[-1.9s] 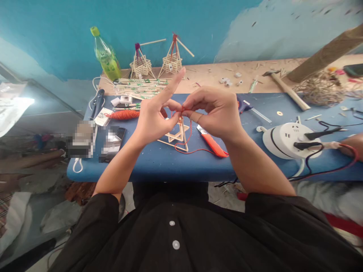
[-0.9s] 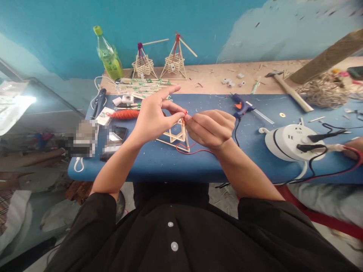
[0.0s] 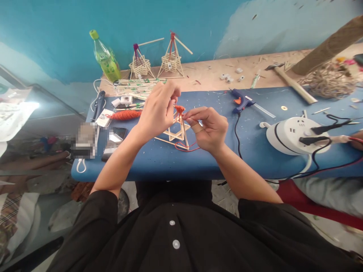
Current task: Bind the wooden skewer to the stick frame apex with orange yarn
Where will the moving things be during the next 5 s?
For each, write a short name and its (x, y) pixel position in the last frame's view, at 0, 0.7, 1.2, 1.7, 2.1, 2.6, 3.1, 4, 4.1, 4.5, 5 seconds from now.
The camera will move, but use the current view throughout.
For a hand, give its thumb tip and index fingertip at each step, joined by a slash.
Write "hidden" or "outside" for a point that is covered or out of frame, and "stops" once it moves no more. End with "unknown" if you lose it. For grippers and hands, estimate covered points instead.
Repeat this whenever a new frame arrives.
orange yarn strand: (187, 145) (183, 146) (181, 148) (177, 147) (175, 148) (176, 147) (177, 146) (177, 147) (178, 147) (177, 147) (184, 145)
left hand: (179, 102)/(180, 100) (178, 106)/(177, 96) (185, 103)/(181, 92) (183, 105)/(186, 100) (179, 109)/(190, 90) (172, 113)/(197, 92) (172, 111)/(197, 96) (176, 113)/(186, 93) (176, 113)/(185, 93) (177, 111)/(182, 96) (174, 111)/(179, 106)
right hand: (187, 120)/(190, 122) (180, 122)/(171, 120) (180, 118)/(176, 117) (179, 119)/(180, 118) (180, 117)/(177, 115) (184, 118)/(179, 116) (183, 121)/(176, 122) (182, 113)/(183, 114) (182, 113)/(182, 115) (181, 115)/(179, 116) (180, 115)/(178, 115)

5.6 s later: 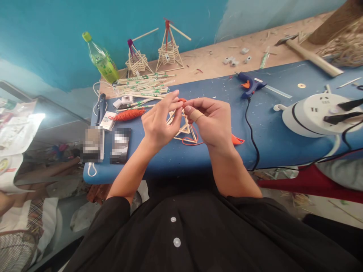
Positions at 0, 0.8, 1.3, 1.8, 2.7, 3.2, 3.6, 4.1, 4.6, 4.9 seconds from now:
orange yarn strand: (193, 136) (185, 138) (188, 138) (189, 138) (191, 140) (194, 137) (196, 128) (197, 129) (194, 135) (193, 136)
left hand: (178, 109)/(179, 92) (174, 105)/(167, 87) (172, 106)/(171, 100) (172, 105)/(165, 107) (180, 103)/(168, 94) (184, 105)/(172, 78) (182, 105)/(177, 67) (185, 107)/(182, 66) (190, 103)/(174, 71) (186, 102)/(175, 69)
right hand: (183, 108)/(181, 107) (180, 106)/(181, 107) (188, 104)/(188, 107) (188, 102)/(191, 108) (182, 104)/(177, 105) (187, 101)/(183, 104) (187, 104)/(185, 105) (188, 107)/(195, 86) (189, 103)/(190, 103) (188, 106)/(187, 107)

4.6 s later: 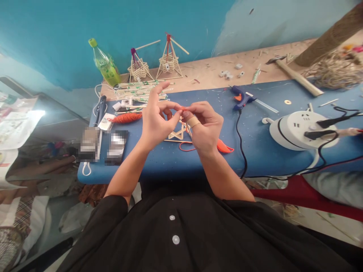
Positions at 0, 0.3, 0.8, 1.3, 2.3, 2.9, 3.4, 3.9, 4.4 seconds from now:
orange yarn strand: (186, 142) (185, 142) (190, 136) (187, 144) (188, 141) (188, 140) (187, 132) (190, 133) (191, 139)
left hand: (184, 112)/(170, 83) (180, 110)/(171, 82) (179, 114)/(179, 84) (184, 111)/(182, 89) (181, 121)/(168, 116) (175, 113)/(163, 109) (168, 113)/(157, 121) (158, 123)/(153, 128) (127, 144)/(118, 138)
right hand: (182, 112)/(183, 112) (181, 115)/(180, 116) (187, 110)/(185, 110) (190, 113)/(187, 118) (187, 117)/(184, 122) (184, 116)/(182, 117) (188, 115)/(187, 119) (200, 117)/(193, 115) (198, 136)/(198, 141)

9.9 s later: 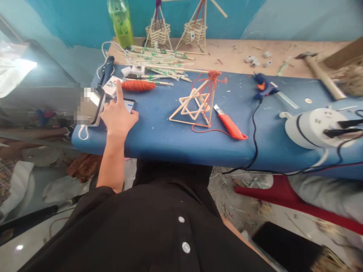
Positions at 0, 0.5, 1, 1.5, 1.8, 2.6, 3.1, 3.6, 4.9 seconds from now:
orange yarn strand: (203, 125) (203, 125) (204, 134) (206, 136) (209, 135) (212, 122) (203, 122) (186, 134) (179, 130)
left hand: (136, 110)/(118, 83) (163, 118)/(164, 109) (187, 140)/(183, 138) (201, 161)/(202, 152) (208, 162)/(212, 159) (185, 121)/(186, 90) (184, 116)/(187, 98) (188, 113)/(184, 103) (196, 182)/(196, 168)

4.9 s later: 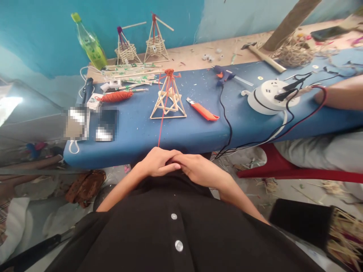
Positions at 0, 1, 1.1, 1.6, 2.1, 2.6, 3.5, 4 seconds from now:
wooden stick pyramid frame with star and bound skewer: (168, 100) (168, 100) (168, 100) (168, 100) (171, 95) stops
orange yarn strand: (161, 127) (149, 129) (149, 129) (163, 108) (169, 100) (171, 98) (170, 96) (170, 95)
left hand: (182, 165)/(183, 156) (179, 156)/(176, 128) (184, 148)/(183, 127) (171, 128)/(174, 129) (163, 116)/(165, 121) (164, 114)/(165, 120) (165, 112)/(168, 112) (166, 112)/(169, 112)
right hand: (180, 165)/(170, 166) (179, 146)/(168, 150) (177, 145)/(168, 149) (179, 125)/(179, 129) (176, 113)/(173, 106) (176, 112)/(173, 112) (174, 112)/(170, 109) (174, 111)/(172, 112)

